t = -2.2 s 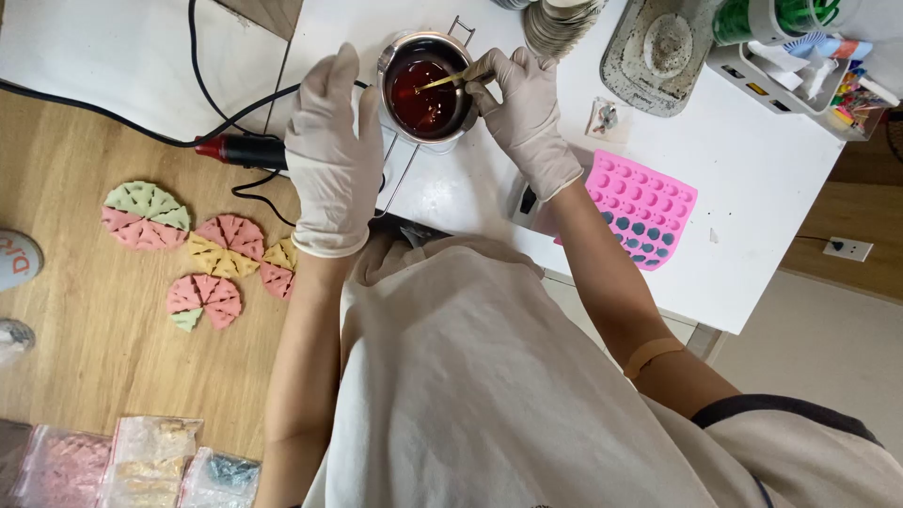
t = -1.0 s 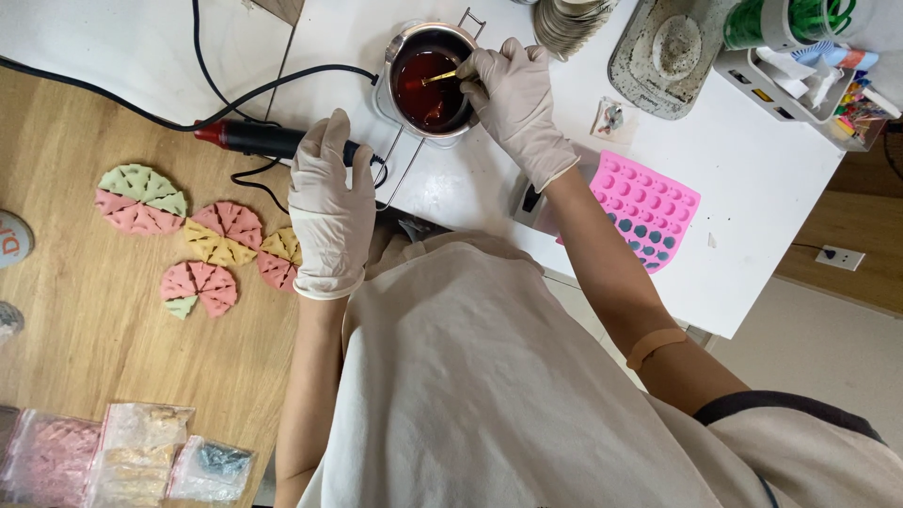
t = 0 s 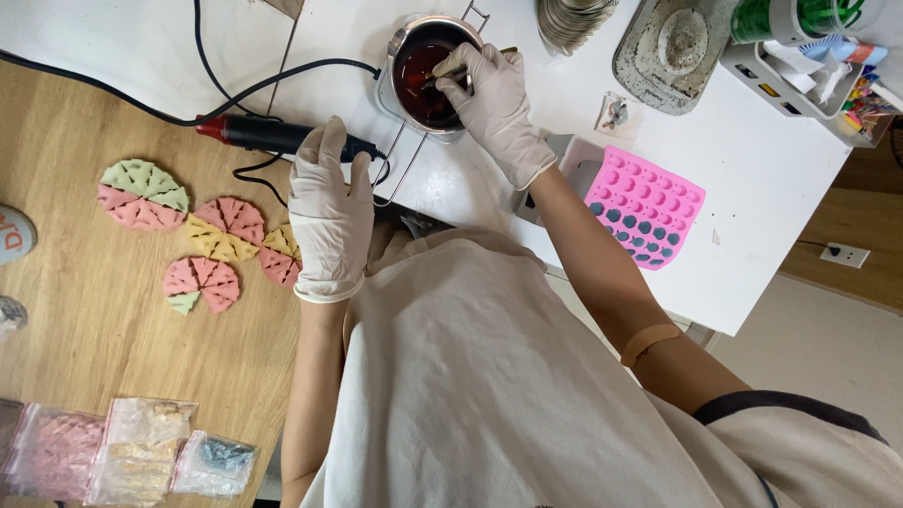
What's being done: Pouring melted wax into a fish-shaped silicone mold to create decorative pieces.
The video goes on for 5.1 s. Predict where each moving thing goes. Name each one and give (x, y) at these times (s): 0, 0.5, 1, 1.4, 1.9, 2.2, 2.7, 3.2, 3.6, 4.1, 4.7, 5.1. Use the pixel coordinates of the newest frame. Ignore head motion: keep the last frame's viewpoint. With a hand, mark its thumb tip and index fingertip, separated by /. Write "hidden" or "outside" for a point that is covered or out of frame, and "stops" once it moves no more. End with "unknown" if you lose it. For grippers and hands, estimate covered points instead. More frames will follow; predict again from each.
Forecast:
curved metal tweezers: (454, 76) (495, 51) (487, 86) (480, 87) (655, 96) (675, 130) (661, 115) (664, 102) (674, 99) (660, 117) (698, 109) (602, 63)
left hand: (363, 156)/(337, 123) (365, 156)/(341, 124) (369, 158)/(344, 126) (382, 162)/(365, 131) (456, 168)/(446, 131) (521, 169)/(513, 132) (541, 176)/(534, 137) (542, 178)/(532, 141) (543, 176)/(534, 138) (542, 176)/(535, 137) (532, 173)/(528, 137) (515, 165)/(504, 130)
right hand: (440, 88)/(444, 77) (485, 58)/(490, 51) (472, 91)/(472, 84) (475, 95)/(478, 84) (658, 101)/(670, 96) (678, 131)/(689, 128) (659, 119)/(666, 115) (658, 105)/(668, 100) (670, 103)/(679, 96) (659, 120)/(667, 114) (692, 109)/(702, 101) (602, 73)/(613, 57)

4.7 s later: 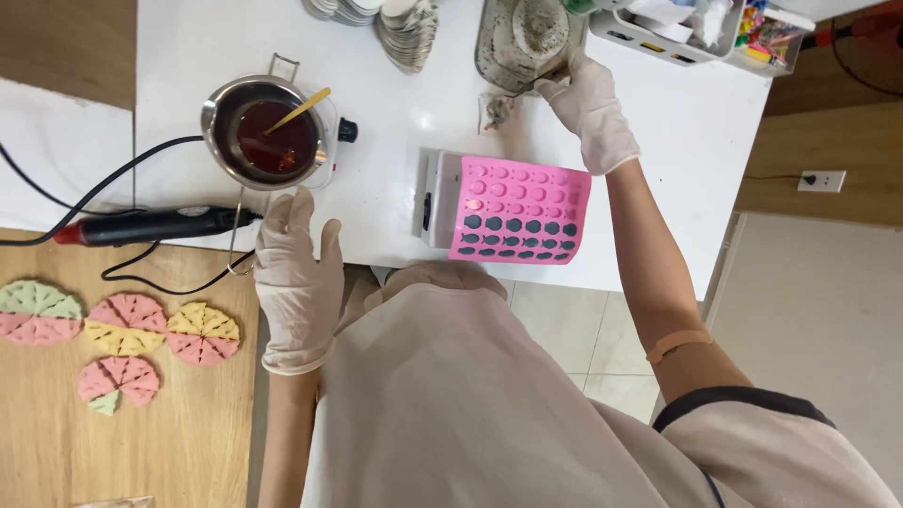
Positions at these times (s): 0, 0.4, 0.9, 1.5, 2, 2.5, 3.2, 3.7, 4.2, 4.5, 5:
small gold spoon: (299, 110) (299, 110) (341, 98) (285, 109) (236, 118) (241, 133) (264, 136) stops
curved metal tweezers: (547, 82) (370, 90) (378, 132) (381, 144) (371, 148) (370, 142) (326, 132) (306, 120) stops
left hand: (330, 224)/(304, 194) (309, 223)/(276, 195) (347, 110)/(329, 72) (244, 106)/(239, 118) (225, 140)/(224, 150) (245, 140)/(240, 145) (239, 134)/(240, 139) (236, 125)/(237, 145) (235, 129)/(234, 141) (215, 145)/(207, 141) (233, 132)/(224, 133)
right hand: (540, 83)/(549, 72) (378, 98)/(377, 82) (384, 138)/(387, 126) (382, 152)/(384, 142) (375, 153)/(377, 143) (370, 148)/(373, 137) (330, 138)/(324, 124) (326, 127)/(305, 103) (317, 114)/(303, 99) (316, 121)/(303, 98) (318, 124)/(306, 103)

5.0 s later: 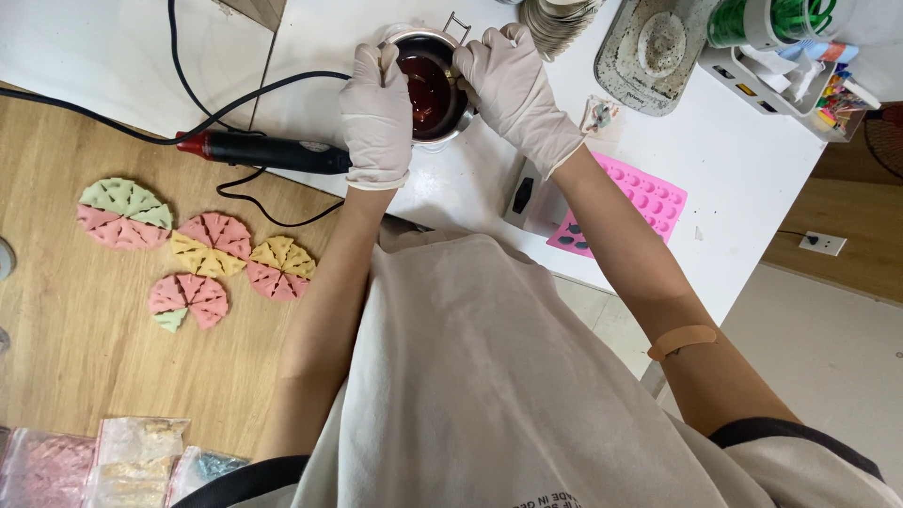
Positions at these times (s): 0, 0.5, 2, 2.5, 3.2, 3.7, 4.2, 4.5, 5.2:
small gold spoon: (403, 74) (400, 73) (400, 73) (399, 75) (407, 67) (428, 65) (444, 63) (442, 64) (436, 66)
curved metal tweezers: (457, 76) (457, 77) (465, 72) (480, 74) (481, 71) (473, 69) (470, 69) (475, 67) (481, 69)
small round metal tab: hidden hidden (437, 77) (437, 74) (445, 69) (451, 62) hidden hidden hidden
left hand: (392, 64)/(384, 63) (394, 61)/(386, 58) (377, 56)/(380, 71) (353, 57)/(364, 74) (373, 51)/(382, 64) (418, 71)/(418, 63) (437, 71)/(434, 59) (456, 71)/(449, 73) (434, 78)/(428, 80)
right hand: (464, 80)/(465, 56) (463, 86)/(462, 61) (467, 79)/(469, 68) (476, 82)/(479, 69) (476, 83)/(481, 68) stops

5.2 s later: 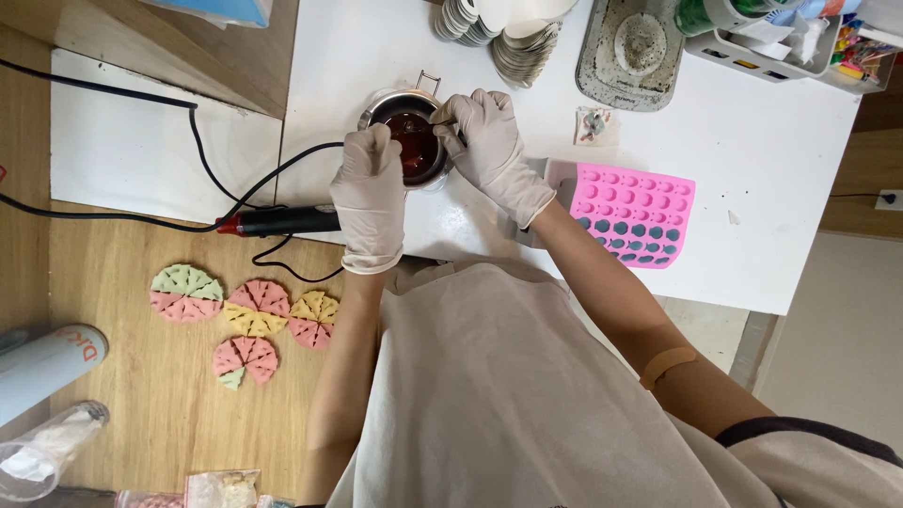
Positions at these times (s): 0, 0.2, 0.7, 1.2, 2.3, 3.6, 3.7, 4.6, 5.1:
small gold spoon: (395, 137) (384, 137) (383, 132) (467, 108) (613, 107) (413, 141) (383, 154) (363, 155) (363, 155)
curved metal tweezers: (443, 124) (445, 125) (456, 120) (558, 119) (644, 120) (583, 99) (529, 107) (433, 124) (423, 124)
small round metal tab: hidden (414, 127) (417, 121) (505, 105) (630, 126) hidden hidden hidden hidden
left hand: (396, 147)/(390, 150) (360, 133)/(367, 141) (330, 129)/(348, 134) (411, 93)/(423, 103) (610, 75)/(603, 91) (367, 141)/(377, 148) (352, 150)/(361, 156) (373, 160)/(371, 155) (374, 156)/(371, 169)
right hand: (439, 134)/(441, 119) (442, 135)/(443, 122) (453, 130)/(457, 116) (553, 131)/(563, 118) (644, 125)/(654, 115) (587, 105)/(596, 94) (536, 111)/(541, 99) (437, 135)/(431, 122) (428, 133)/(423, 120)

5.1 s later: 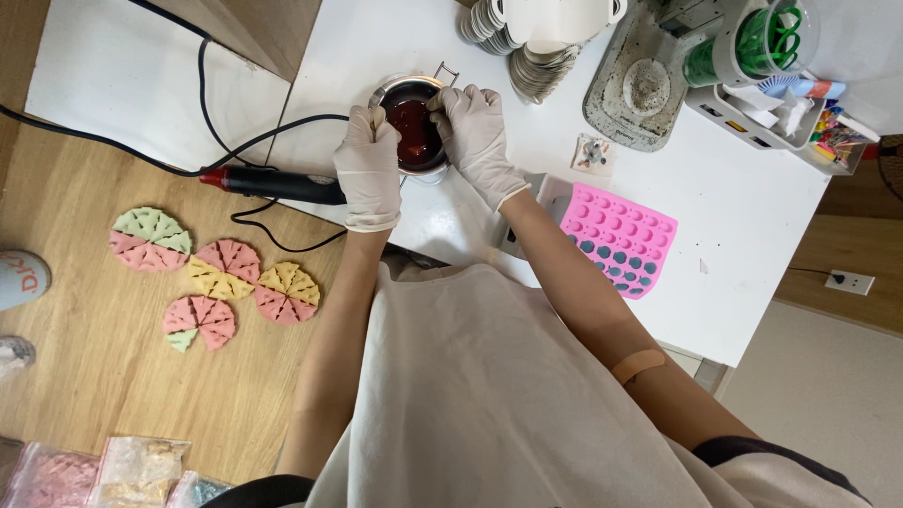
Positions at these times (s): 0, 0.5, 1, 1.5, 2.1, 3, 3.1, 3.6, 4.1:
small gold spoon: (374, 123) (372, 122) (379, 120) (380, 119) (386, 110) (387, 109) (388, 110) (410, 111) (427, 129)
curved metal tweezers: (435, 109) (434, 110) (439, 107) (442, 107) (463, 103) (462, 107) (462, 109) (455, 112) (466, 114)
small round metal tab: hidden hidden hidden (412, 111) (422, 97) (423, 94) (423, 97) (425, 93) (437, 94)
left hand: (384, 127)/(379, 137) (385, 125)/(384, 121) (378, 123)/(376, 128) (353, 108)/(358, 120) (335, 107)/(352, 116) (341, 104)/(354, 111) (349, 105)/(360, 113) (400, 133)/(403, 130) (440, 131)/(432, 124)
right hand: (437, 119)/(435, 104) (438, 119)/(436, 106) (439, 113)/(440, 103) (439, 113)/(441, 103) (461, 111)/(467, 100) (458, 112)/(463, 104) (457, 113)/(463, 106) (459, 115)/(466, 111) (465, 117)/(471, 114)

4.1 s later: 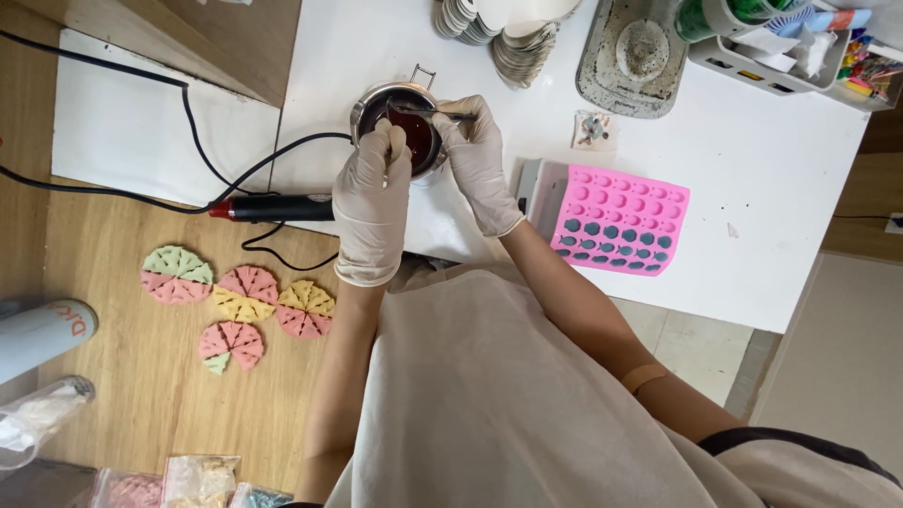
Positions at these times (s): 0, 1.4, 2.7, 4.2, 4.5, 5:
small gold spoon: (387, 143) (353, 128) (577, 120) (339, 142) (335, 145) (339, 162)
curved metal tweezers: (439, 114) (433, 109) (619, 134) (515, 124) (489, 140) (491, 153)
small round metal tab: (389, 106) (386, 113) (600, 137) hidden hidden hidden
left hand: (400, 142)/(390, 136) (304, 132)/(318, 139) (566, 95)/(560, 105) (316, 135)/(321, 140) (336, 136)/(331, 128) (323, 146)/(324, 172)
right hand: (438, 118)/(444, 113) (428, 115)/(434, 105) (615, 141)/(625, 133) (523, 131)/(524, 119) (495, 146)/(496, 136) (499, 161)/(500, 149)

